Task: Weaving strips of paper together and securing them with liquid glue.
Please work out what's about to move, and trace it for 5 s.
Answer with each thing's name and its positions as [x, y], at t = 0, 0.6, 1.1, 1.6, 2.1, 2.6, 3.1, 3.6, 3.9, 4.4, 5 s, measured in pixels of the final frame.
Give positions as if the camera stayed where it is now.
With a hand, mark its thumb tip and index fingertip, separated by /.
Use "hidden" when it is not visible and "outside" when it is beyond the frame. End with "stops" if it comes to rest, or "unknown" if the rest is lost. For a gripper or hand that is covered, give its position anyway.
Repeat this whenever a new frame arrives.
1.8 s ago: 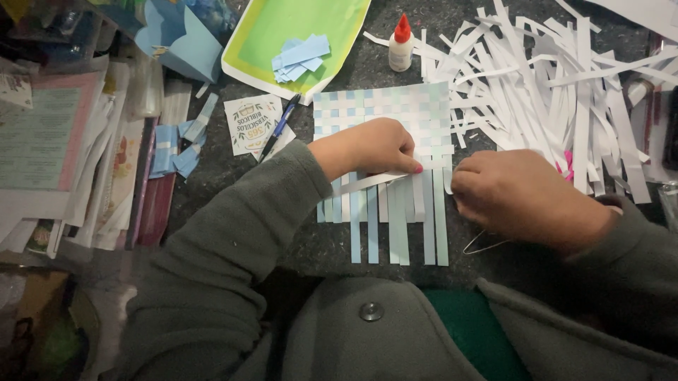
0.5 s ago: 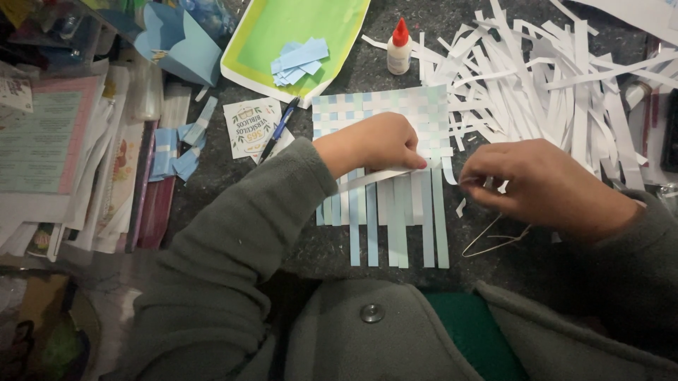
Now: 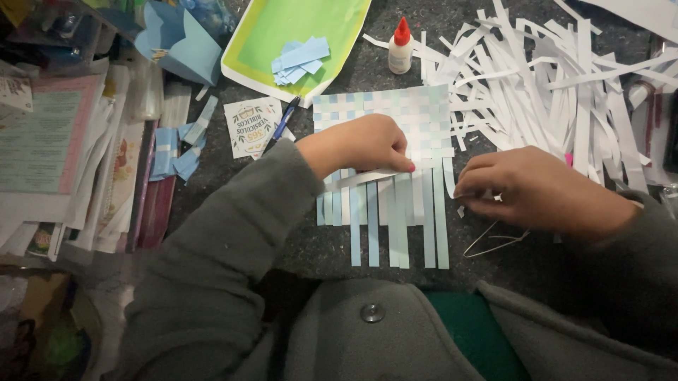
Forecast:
white paper strip: [373, 176] [364, 183] [356, 183] [356, 185] [366, 181] [368, 177] [375, 181] [378, 183] stops
long light blue paper strip: [429, 219] [429, 219] [423, 225] [420, 201] [448, 167] [449, 173] [450, 168] [429, 217] stops
short light blue paper strip: [450, 186] [449, 198] [449, 198] [449, 198] [449, 198] [449, 198] [449, 198] [449, 198] [448, 192] [450, 173] [449, 168]
left hand: [409, 171]/[387, 169] [391, 184]/[370, 180] [387, 181]/[369, 179] [387, 182]/[364, 181] [401, 180]/[378, 177] [402, 172]/[379, 173] [403, 184]/[391, 187] [416, 172]/[404, 175] [416, 172]/[400, 176] [415, 173]/[402, 175] [419, 172]/[401, 169]
right hand: [468, 208]/[458, 196] [447, 240]/[434, 212] [432, 271]/[420, 231] [440, 226]/[437, 214] [473, 164]/[468, 158] [466, 174]/[460, 167] [468, 166]/[462, 161] [460, 229]/[443, 196] [451, 230]/[452, 200] [464, 192]/[468, 182] [460, 188]/[460, 172]

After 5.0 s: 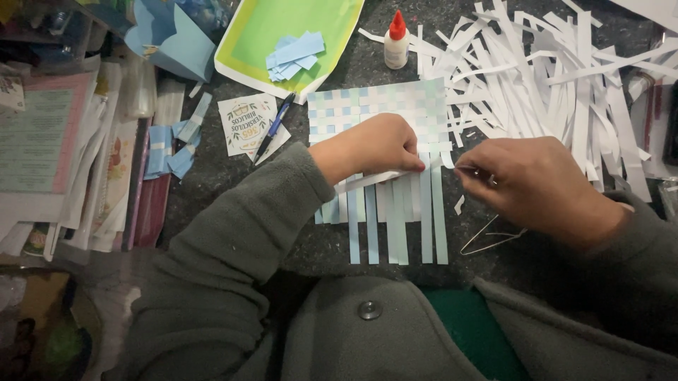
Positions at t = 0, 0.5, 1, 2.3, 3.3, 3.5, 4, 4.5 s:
white paper strip: [381, 177] [394, 168] [430, 157] [430, 151] [434, 157] stops
short light blue paper strip: [450, 164] [447, 179] [453, 191] stops
left hand: [420, 168]/[402, 165] [423, 163]/[404, 161] [424, 160]/[408, 159] stops
right hand: [462, 184]/[462, 168] [456, 205]/[445, 189] [461, 180]/[451, 166] [469, 170]/[470, 162] [468, 169]/[466, 162] [468, 169]/[466, 163] [465, 167]/[463, 156] [466, 166]/[465, 151]

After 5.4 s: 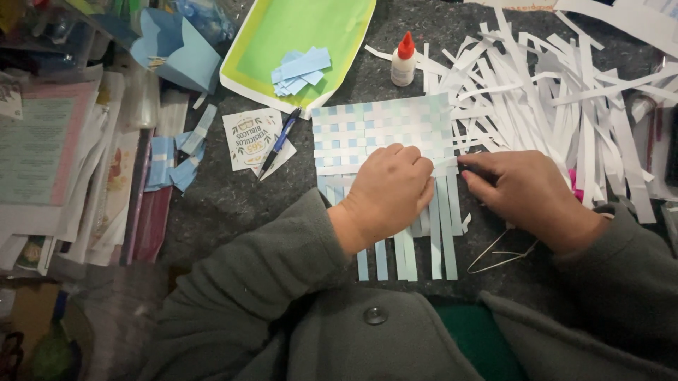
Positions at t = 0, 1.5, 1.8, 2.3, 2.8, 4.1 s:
white paper strip: [443, 169] [423, 172] [397, 177] [387, 176] [384, 186] [383, 187]
left hand: [432, 184]/[423, 181] [407, 167]/[411, 161] [381, 159]/[390, 152] [343, 163]/[340, 149] [354, 181]/[342, 171] [364, 176]/[356, 164]
right hand: [469, 179]/[461, 163] [469, 172]/[463, 160] [457, 170]/[453, 158] stops

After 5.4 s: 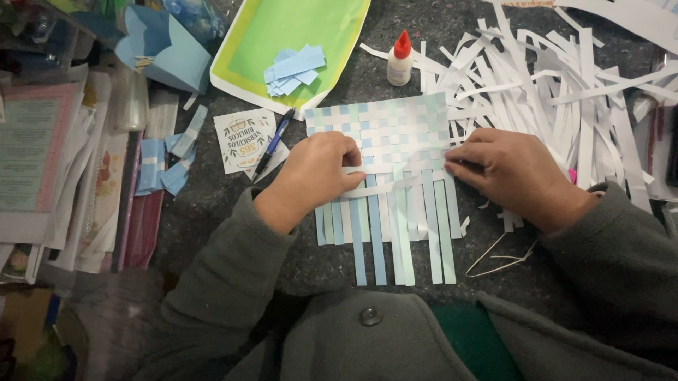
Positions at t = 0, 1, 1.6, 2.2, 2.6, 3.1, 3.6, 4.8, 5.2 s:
white paper strip: [381, 188] [381, 190] [381, 189] [381, 188] [405, 181] [338, 185] stops
left hand: [361, 178]/[353, 165] [360, 178]/[350, 167] [360, 176]/[349, 165] [360, 178]/[349, 165] [390, 180]/[400, 164] [413, 195]/[431, 177] [414, 193]/[432, 180] [416, 187]/[436, 171] [417, 188]/[435, 171]
right hand: [454, 171]/[451, 160] [462, 175]/[454, 158] [455, 171]/[452, 163] [456, 170]/[452, 162] [455, 172]/[450, 162] [465, 162]/[454, 149] [457, 178]/[456, 160] [470, 169]/[455, 164] [469, 166]/[455, 168]

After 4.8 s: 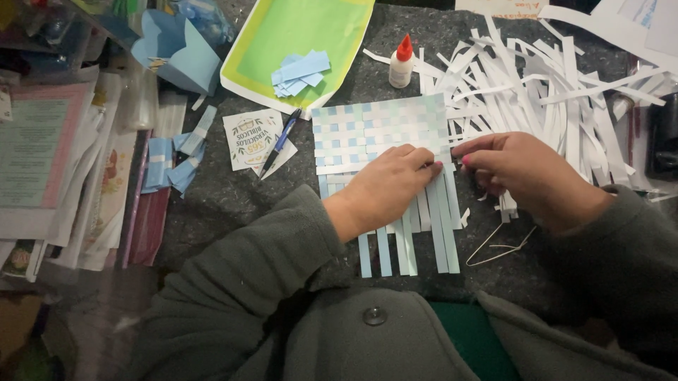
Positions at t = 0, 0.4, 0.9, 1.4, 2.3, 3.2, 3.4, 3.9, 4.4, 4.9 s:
white glue bottle with red cap: [400, 66] [400, 66] [400, 66] [400, 66] [400, 66] [492, 73] [504, 130] [489, 144] stops
left hand: [420, 181]/[439, 166] [421, 181]/[438, 165] [410, 182]/[444, 151] [418, 183]/[438, 170] [413, 178]/[449, 158] [406, 180]/[444, 155] [412, 180]/[443, 159] [415, 180]/[440, 161] stops
right hand: [471, 163]/[457, 160] [470, 160]/[457, 163] [466, 162]/[457, 162] [465, 163]/[454, 158] [470, 148]/[457, 149] [487, 103]/[487, 68] [498, 144]/[498, 110] [478, 158]/[483, 140] [472, 160]/[477, 143] [473, 162]/[478, 144]

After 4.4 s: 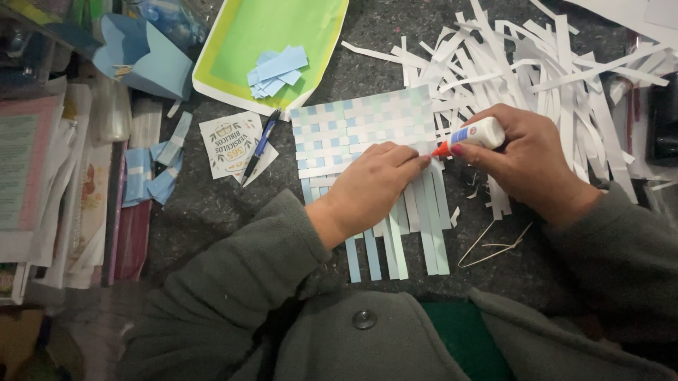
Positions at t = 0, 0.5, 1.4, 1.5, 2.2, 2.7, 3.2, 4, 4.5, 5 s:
white glue bottle with red cap: [474, 137] [476, 137] [503, 119] [504, 118] [507, 132] [492, 139] [490, 140] [490, 140] [519, 110] [487, 120]
left hand: [405, 176]/[428, 156] [405, 178]/[427, 157] [401, 179]/[438, 151] [395, 178]/[438, 151] [408, 177]/[431, 158] [417, 185]/[421, 171] [417, 185]/[421, 172] stops
right hand: [460, 152]/[465, 134] [461, 154]/[466, 134] [489, 131]/[498, 127] [490, 131]/[500, 126] [492, 144]/[497, 141] [478, 152]/[482, 145] [475, 154]/[480, 147] [475, 155]/[479, 144] [516, 130]/[523, 103] [491, 136]/[495, 109]

